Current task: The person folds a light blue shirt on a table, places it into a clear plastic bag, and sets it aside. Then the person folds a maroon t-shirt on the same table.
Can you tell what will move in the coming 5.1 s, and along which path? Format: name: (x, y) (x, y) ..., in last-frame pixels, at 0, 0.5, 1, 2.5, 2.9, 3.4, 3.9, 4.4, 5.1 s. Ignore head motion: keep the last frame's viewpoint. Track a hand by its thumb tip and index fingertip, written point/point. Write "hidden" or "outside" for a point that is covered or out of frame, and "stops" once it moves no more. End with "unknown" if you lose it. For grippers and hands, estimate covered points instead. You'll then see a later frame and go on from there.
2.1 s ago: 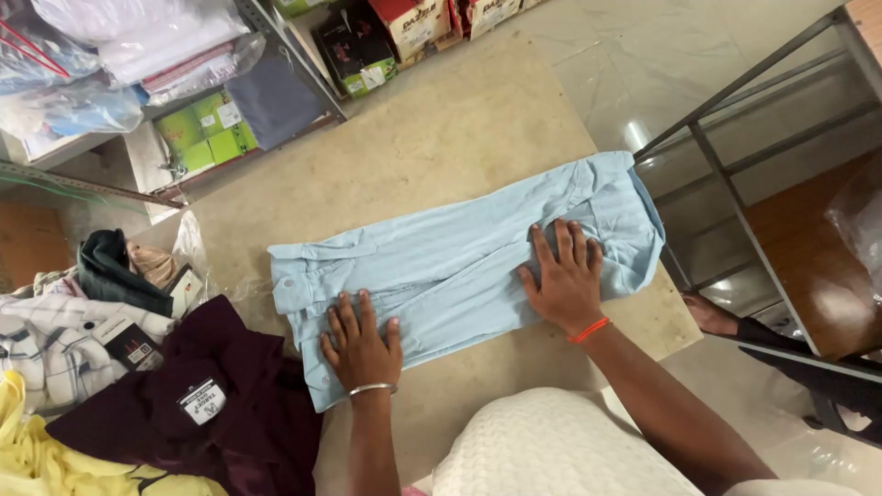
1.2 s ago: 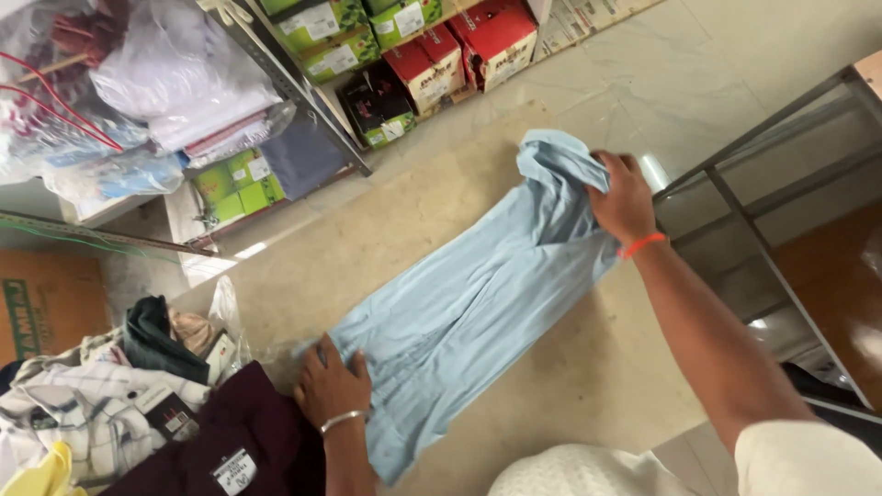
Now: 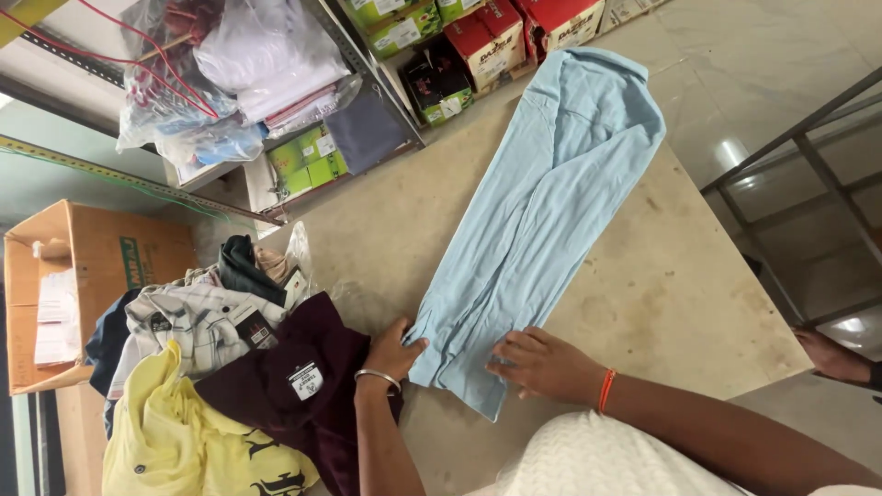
light blue shirt: (531, 227) (535, 232) (552, 253) (562, 256) (563, 248) (565, 250) (574, 264) (576, 299) (570, 247)
left hand: (426, 341)/(411, 325) (428, 355)/(409, 305) (469, 440)/(479, 388) (476, 411)/(505, 398) (480, 400)/(505, 390) (486, 400)/(512, 387) (483, 413)/(507, 391) (519, 447)/(530, 414) (532, 304)/(533, 279)
right hand: (524, 399)/(490, 366) (512, 382)/(501, 380) (590, 386)/(562, 386) (621, 383)/(599, 376) (632, 406)/(596, 374) (610, 395)/(590, 383) (643, 404)/(630, 381) (691, 433)/(662, 394) (632, 306)/(624, 278)

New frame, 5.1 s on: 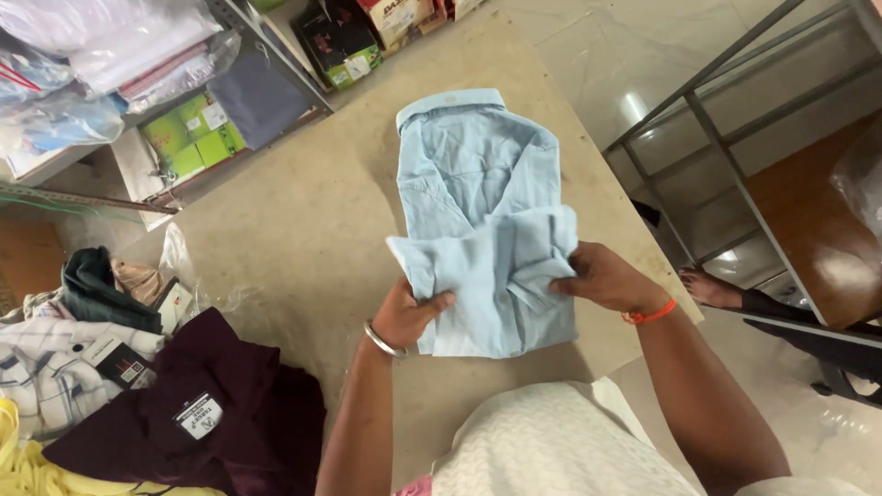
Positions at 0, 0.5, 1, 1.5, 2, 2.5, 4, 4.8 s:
light blue shirt: (487, 231) (483, 227) (481, 224) (476, 226) (478, 226) (481, 220) (481, 220) (474, 274)
left hand: (451, 297)/(451, 269) (440, 252)/(413, 230) (439, 247)/(407, 209) (439, 243)/(445, 218) (426, 236)/(430, 215) (484, 249)/(476, 211) (452, 254)/(417, 224) (435, 311)/(411, 317)
right hand: (550, 288)/(542, 259) (541, 291)/(551, 205) (531, 246)/(538, 241) (561, 268)/(522, 230) (541, 269)/(532, 254) (514, 226)/(529, 185) (456, 245)/(442, 211) (541, 225)/(549, 208)

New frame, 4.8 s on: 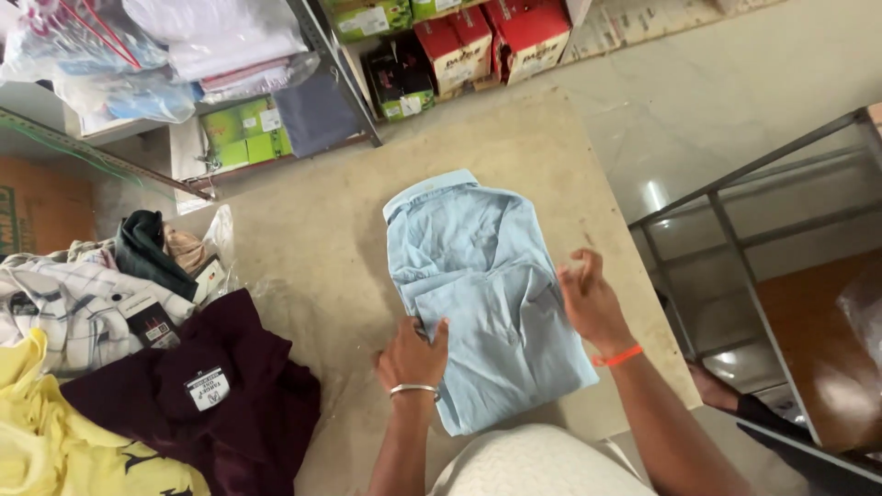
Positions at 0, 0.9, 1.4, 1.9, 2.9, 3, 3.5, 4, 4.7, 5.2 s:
light blue shirt: (485, 300) (489, 280) (485, 292) (485, 292) (485, 292) (485, 292) (485, 292) (485, 292) (485, 292) (483, 298)
left hand: (445, 326)/(420, 328) (446, 321)/(405, 297) (479, 282)/(458, 246) (474, 255)/(455, 222) (470, 293)/(450, 256) (471, 294)/(452, 257) (473, 294)/(454, 256) (468, 297)/(456, 261) (458, 447)/(461, 405) (441, 437)/(450, 416)
right hand: (563, 267)/(572, 253) (552, 305)/(567, 268) (488, 284)/(484, 252) (481, 249)/(475, 222) (480, 296)/(475, 264) (480, 296)/(475, 264) (479, 298)/(477, 267) (478, 303)/(478, 272) (542, 439)/(530, 378) (561, 420)/(542, 394)

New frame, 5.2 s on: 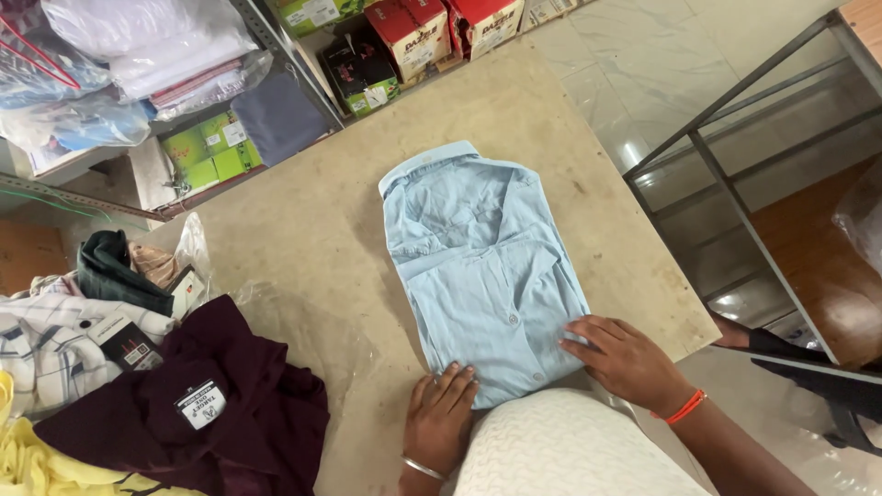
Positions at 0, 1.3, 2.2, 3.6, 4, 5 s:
light blue shirt: (485, 276) (505, 305) (476, 268) (476, 287) (501, 267) (511, 280)
left hand: (468, 406)/(474, 384) (415, 277)/(422, 264) (479, 253)/(457, 219) (428, 381)/(430, 369) (426, 375)/(428, 366) (467, 312)/(436, 290)
right hand: (585, 367)/(562, 344) (545, 259)/(543, 254) (489, 253)/(484, 215) (497, 322)/(475, 293) (541, 237)/(531, 231) (565, 260)/(580, 234)

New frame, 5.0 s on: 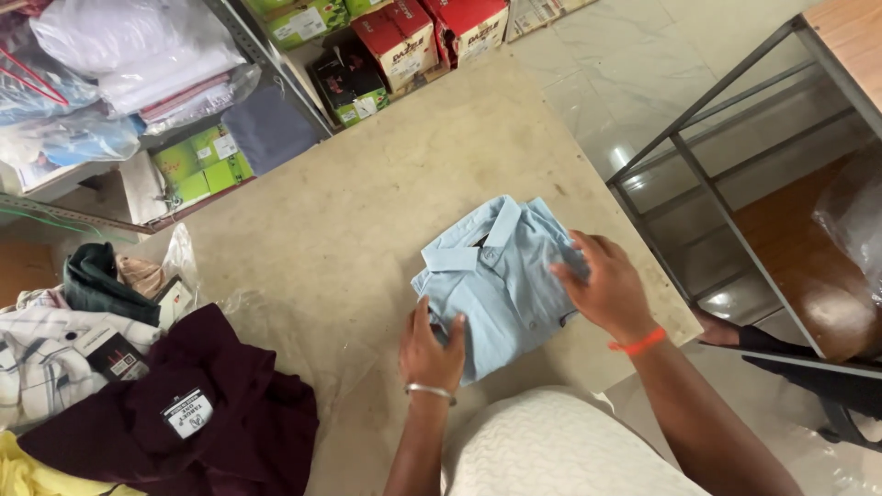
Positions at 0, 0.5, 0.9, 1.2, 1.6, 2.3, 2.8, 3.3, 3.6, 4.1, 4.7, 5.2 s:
light blue shirt: (502, 284) (505, 281) (494, 282) (517, 275) stops
clear plastic bag: hidden hidden hidden hidden hidden hidden hidden hidden (601, 403) (700, 344) (643, 291) (627, 258)
left hand: (458, 316)/(426, 295) (448, 303)/(440, 282) (438, 311)/(419, 285) (470, 307)/(421, 270) (499, 298)/(462, 259) (468, 364)/(434, 323) (469, 374)/(438, 341) (468, 369)/(441, 339) (464, 364)/(438, 334) (452, 357)/(422, 329) (690, 423)/(633, 314) (564, 423)/(543, 355)
right hand: (554, 264)/(569, 238) (578, 264)/(586, 258) (551, 280)/(567, 238) (530, 278)/(539, 236) (504, 277)/(501, 238) (628, 307)/(627, 297) (601, 404)/(588, 388) (562, 363)/(559, 348) (626, 393)/(633, 394) (804, 344)/(777, 343) (763, 268)/(699, 242) (692, 238)/(647, 230)

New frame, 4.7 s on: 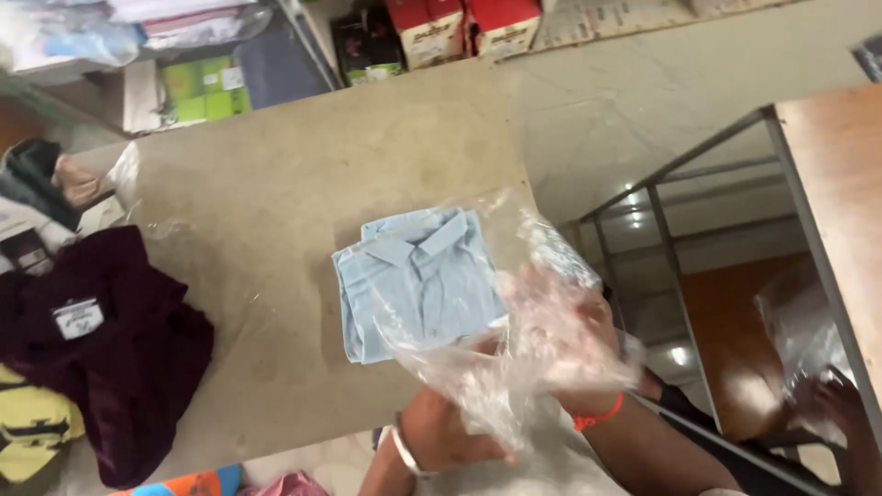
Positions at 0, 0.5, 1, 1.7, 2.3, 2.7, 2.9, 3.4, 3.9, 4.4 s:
clear plastic bag: (503, 331) (503, 297) (430, 280) (342, 290) (358, 296) (336, 282) (341, 267) (324, 261) (284, 248) (288, 259)
left hand: (506, 465)/(494, 349) (399, 430)/(406, 363) (258, 346)/(301, 292) (251, 360)/(260, 347) (248, 360)/(241, 340) (222, 340)/(185, 321) (239, 336)/(179, 321) (390, 351)/(368, 309) (335, 323)/(312, 280) (367, 345)/(347, 307)
right hand: (606, 341)/(559, 299) (562, 295)/(530, 276) (493, 322)/(474, 306) (506, 333)/(522, 268) (507, 336)/(501, 328) (504, 358)/(503, 357) (484, 348)/(481, 345) (432, 374)/(422, 335) (435, 312)/(442, 268) (451, 296)/(463, 261)

